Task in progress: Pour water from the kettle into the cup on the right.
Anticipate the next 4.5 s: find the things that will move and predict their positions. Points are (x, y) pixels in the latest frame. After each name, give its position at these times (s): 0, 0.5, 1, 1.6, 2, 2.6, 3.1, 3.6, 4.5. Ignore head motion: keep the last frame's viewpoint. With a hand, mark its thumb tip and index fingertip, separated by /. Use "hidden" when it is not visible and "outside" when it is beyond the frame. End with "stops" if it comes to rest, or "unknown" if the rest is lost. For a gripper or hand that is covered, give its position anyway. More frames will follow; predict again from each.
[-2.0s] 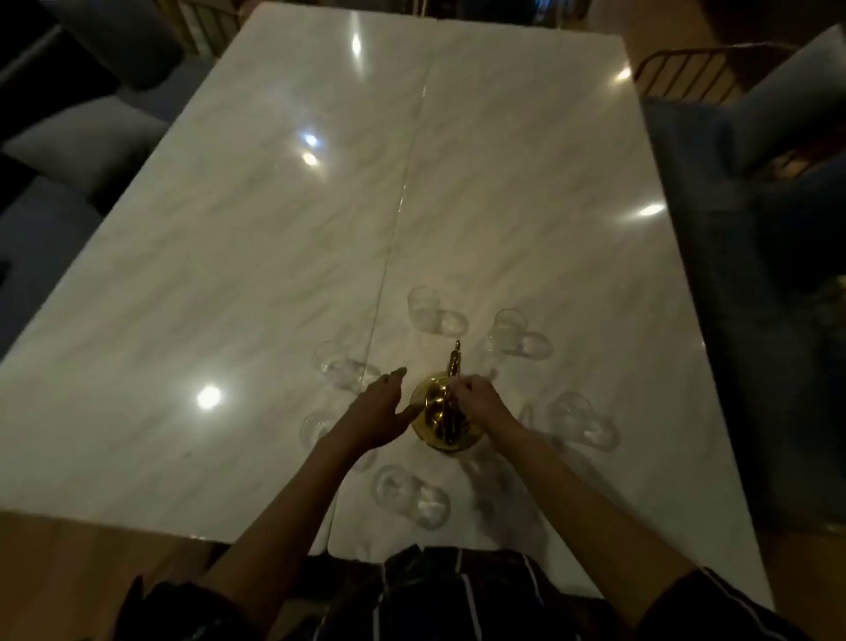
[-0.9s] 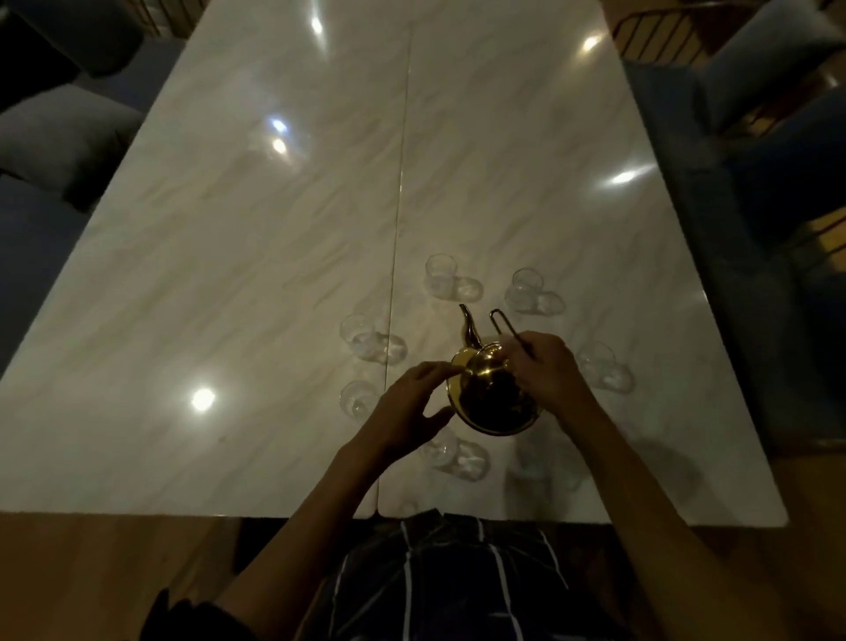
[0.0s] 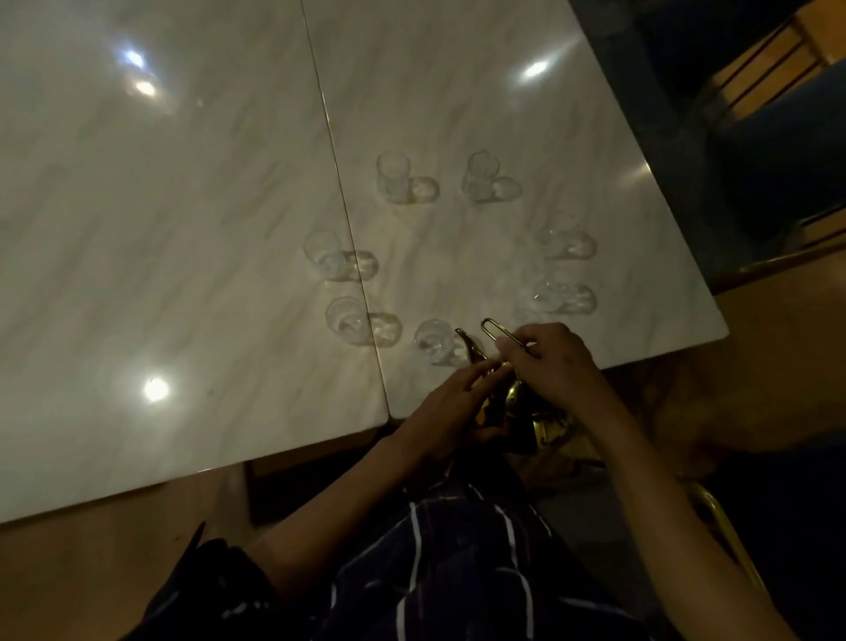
golden kettle: (521, 410) (531, 425) (548, 427) (549, 418) (551, 418) (553, 419) (552, 418) (551, 420) (558, 433)
left hand: (502, 431)/(507, 361) (511, 443)/(514, 371) (525, 444)/(528, 370) (525, 435)/(528, 361) (526, 435)/(529, 360) (529, 437)/(532, 360) (527, 435)/(529, 359) (527, 437)/(527, 362) (534, 450)/(535, 374)
right hand: (501, 335)/(500, 354) (501, 346)/(502, 367) (515, 343)/(515, 364) (514, 332)/(513, 356) (515, 331)/(517, 355) (515, 331)/(518, 357) (515, 331)/(515, 355) (513, 332)/(515, 359) (522, 347)/(524, 373)

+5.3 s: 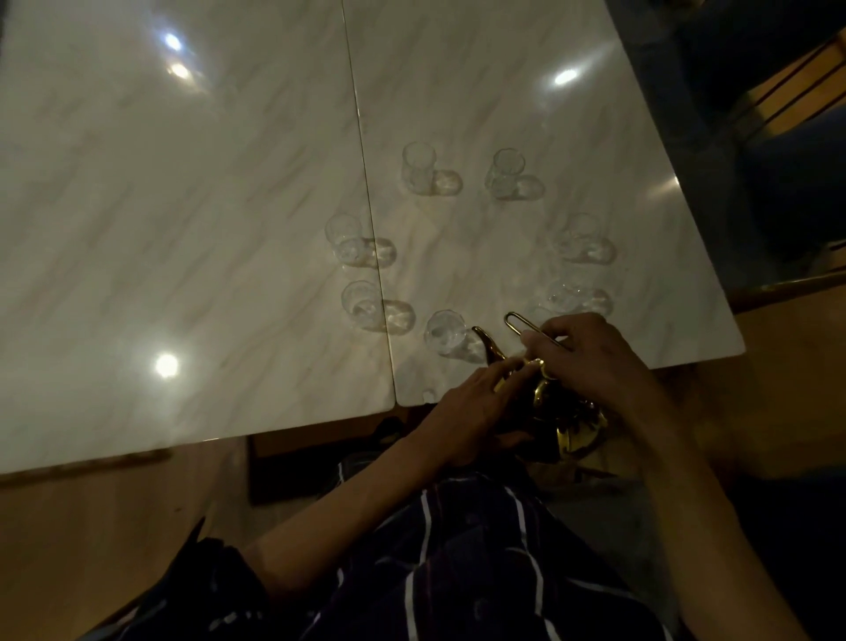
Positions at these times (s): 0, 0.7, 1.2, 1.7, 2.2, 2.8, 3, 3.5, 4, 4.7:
golden kettle: (553, 414) (545, 403) (623, 419) (675, 417) (681, 415) (683, 413) (684, 415) (687, 420) (689, 423) (687, 415)
left hand: (526, 431)/(533, 357) (517, 421)/(535, 361) (588, 429)/(617, 373) (630, 425)/(662, 362) (637, 426)/(668, 360) (637, 421)/(665, 358) (637, 424)/(665, 362) (639, 429)/(671, 366) (640, 434)/(671, 369) (638, 425)/(668, 361)
right hand: (524, 329)/(524, 354) (539, 339)/(537, 363) (624, 340)/(621, 363) (669, 324)/(657, 349) (673, 319)/(661, 342) (676, 317)/(665, 341) (676, 319)/(665, 343) (682, 325)/(669, 346) (682, 328)/(671, 353) (681, 319)/(671, 345)

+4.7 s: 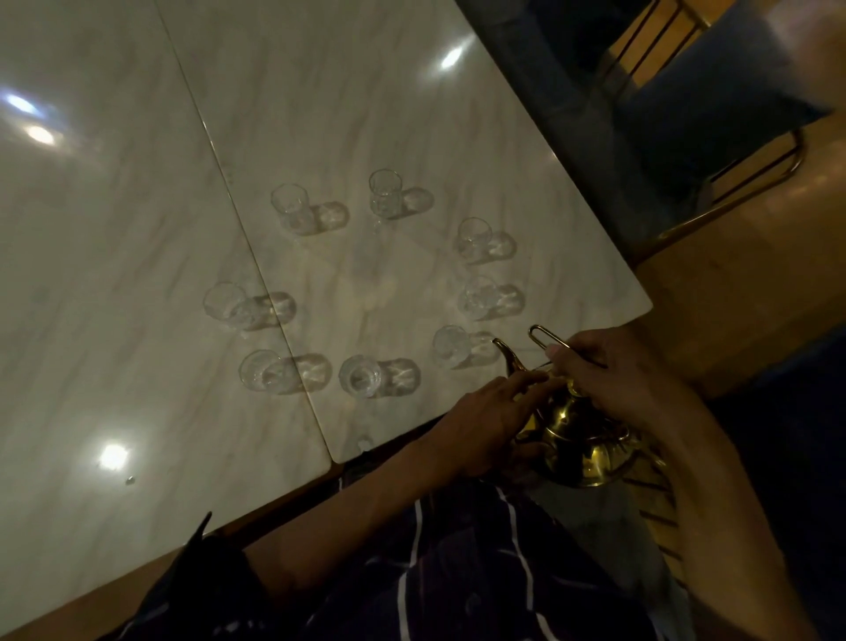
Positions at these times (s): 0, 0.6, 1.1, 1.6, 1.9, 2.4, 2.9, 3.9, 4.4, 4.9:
golden kettle: (579, 432) (584, 434) (584, 433) (583, 432) (583, 433) (582, 433) (559, 425) (582, 344) (603, 329) (626, 326)
left hand: (545, 444)/(558, 373) (551, 447)/(565, 374) (550, 444)/(562, 373) (549, 444)/(563, 373) (550, 444)/(562, 373) (548, 446)/(560, 373) (529, 435)/(542, 372) (555, 356)/(560, 304) (571, 340)/(576, 290) (586, 343)/(596, 285)
right hand: (548, 342)/(547, 369) (554, 343)/(552, 368) (553, 343)/(551, 367) (551, 341)/(549, 365) (554, 343)/(552, 367) (550, 344)/(548, 367) (529, 347)/(531, 368) (554, 269)/(554, 291) (569, 252)/(570, 275) (589, 241)/(588, 270)

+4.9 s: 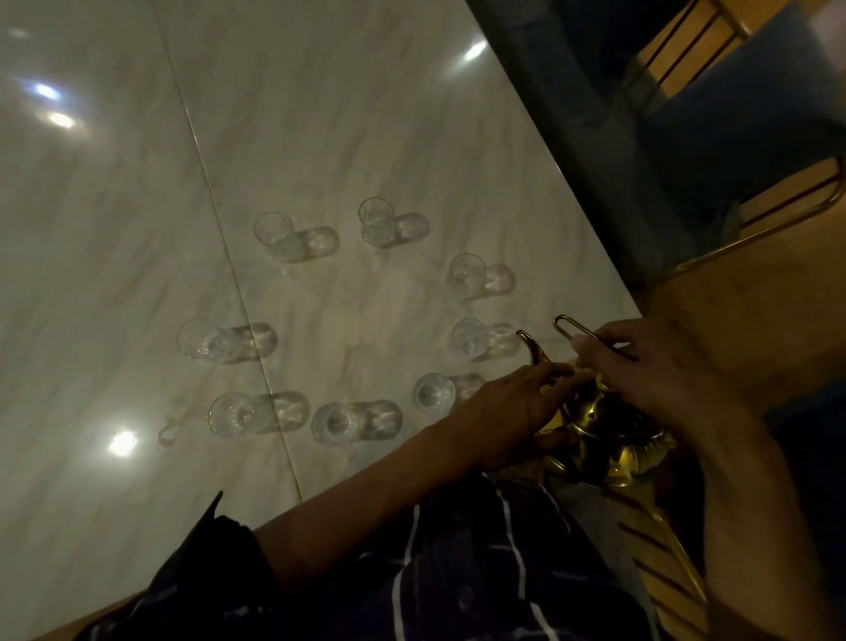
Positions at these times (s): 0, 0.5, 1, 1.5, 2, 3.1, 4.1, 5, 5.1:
golden kettle: (611, 428) (611, 429) (618, 433) (623, 435) (627, 438) (628, 439) (628, 433) stops
left hand: (568, 432)/(584, 367) (570, 432)/(585, 366) (576, 434)/(593, 366) (577, 439)/(594, 370) (582, 441)/(598, 371) (587, 441)/(598, 371) (584, 436)/(597, 365) stops
right hand: (572, 334)/(571, 359) (572, 333)/(571, 354) (581, 334)/(577, 354) (584, 335)/(581, 354) (590, 338)/(585, 360) (590, 342)/(588, 360) (589, 335)/(587, 356) (587, 332)/(584, 349) (587, 332)/(584, 349)

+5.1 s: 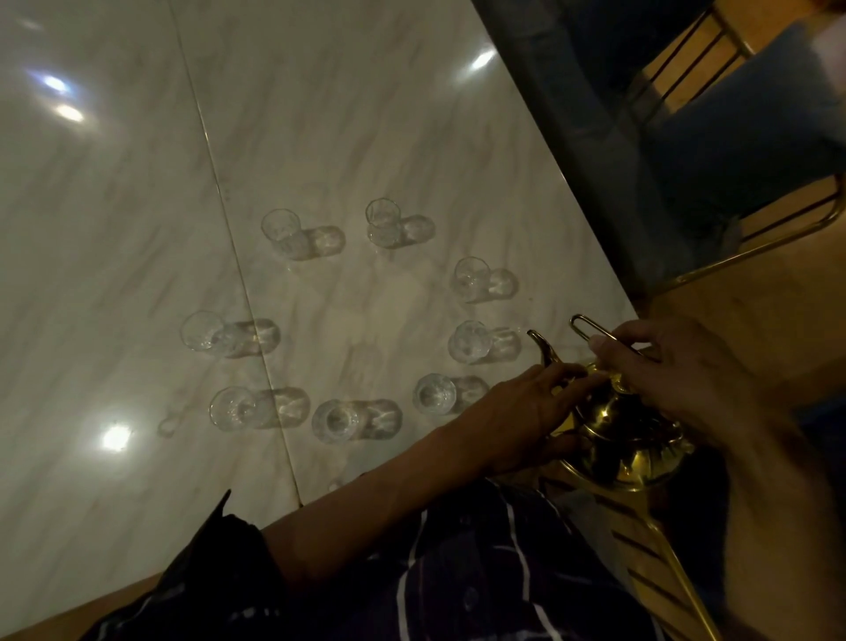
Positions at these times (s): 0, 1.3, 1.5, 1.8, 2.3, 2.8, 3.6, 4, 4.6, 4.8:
golden kettle: (627, 431) (574, 384) (578, 360) (592, 325) (599, 301) (617, 292) (641, 279) stops
left hand: (585, 435)/(597, 366) (548, 401)/(555, 346) (554, 377)/(557, 327) (563, 340)/(563, 292) (569, 316)/(566, 268) (586, 306)/(580, 258) (607, 293)/(603, 242) stops
right hand: (592, 335)/(589, 352) (553, 323)/(554, 342) (557, 296)/(560, 318) (558, 259)/(560, 280) (557, 236)/(560, 258) (569, 225)/(574, 245) (591, 207)/(593, 228) (592, 205)/(595, 229) (587, 205)/(591, 226) (586, 206)/(593, 219)

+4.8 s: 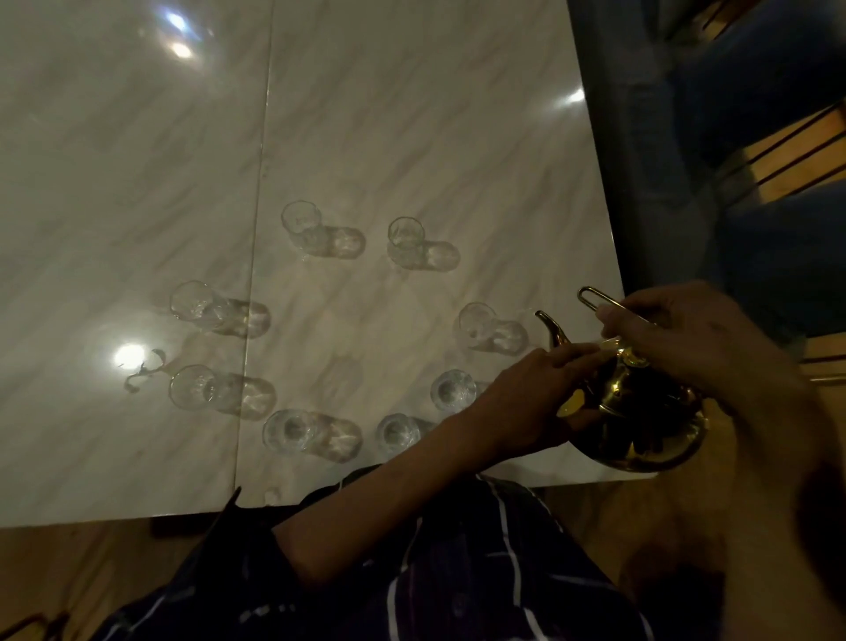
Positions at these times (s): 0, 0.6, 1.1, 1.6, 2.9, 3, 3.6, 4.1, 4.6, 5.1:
golden kettle: (636, 406) (642, 406) (640, 404) (639, 406) (626, 405) (626, 404) (624, 402) (611, 402) (573, 402) (526, 369)
left hand: (600, 404)/(609, 344) (603, 404)/(613, 342) (604, 401)/(611, 341) (602, 403)/(611, 343) (593, 402)/(601, 344) (592, 401)/(600, 343) (591, 400)/(599, 342) (578, 402)/(587, 345) (548, 412)/(553, 353) (509, 389)/(512, 325)
right hand: (594, 307)/(599, 324) (601, 306)/(602, 327) (599, 304)/(600, 321) (597, 306)/(598, 326) (584, 310)/(587, 329) (583, 309)/(587, 328) (581, 308)/(588, 329) (575, 308)/(579, 331) (545, 317)/(547, 341) (519, 291)/(514, 310)

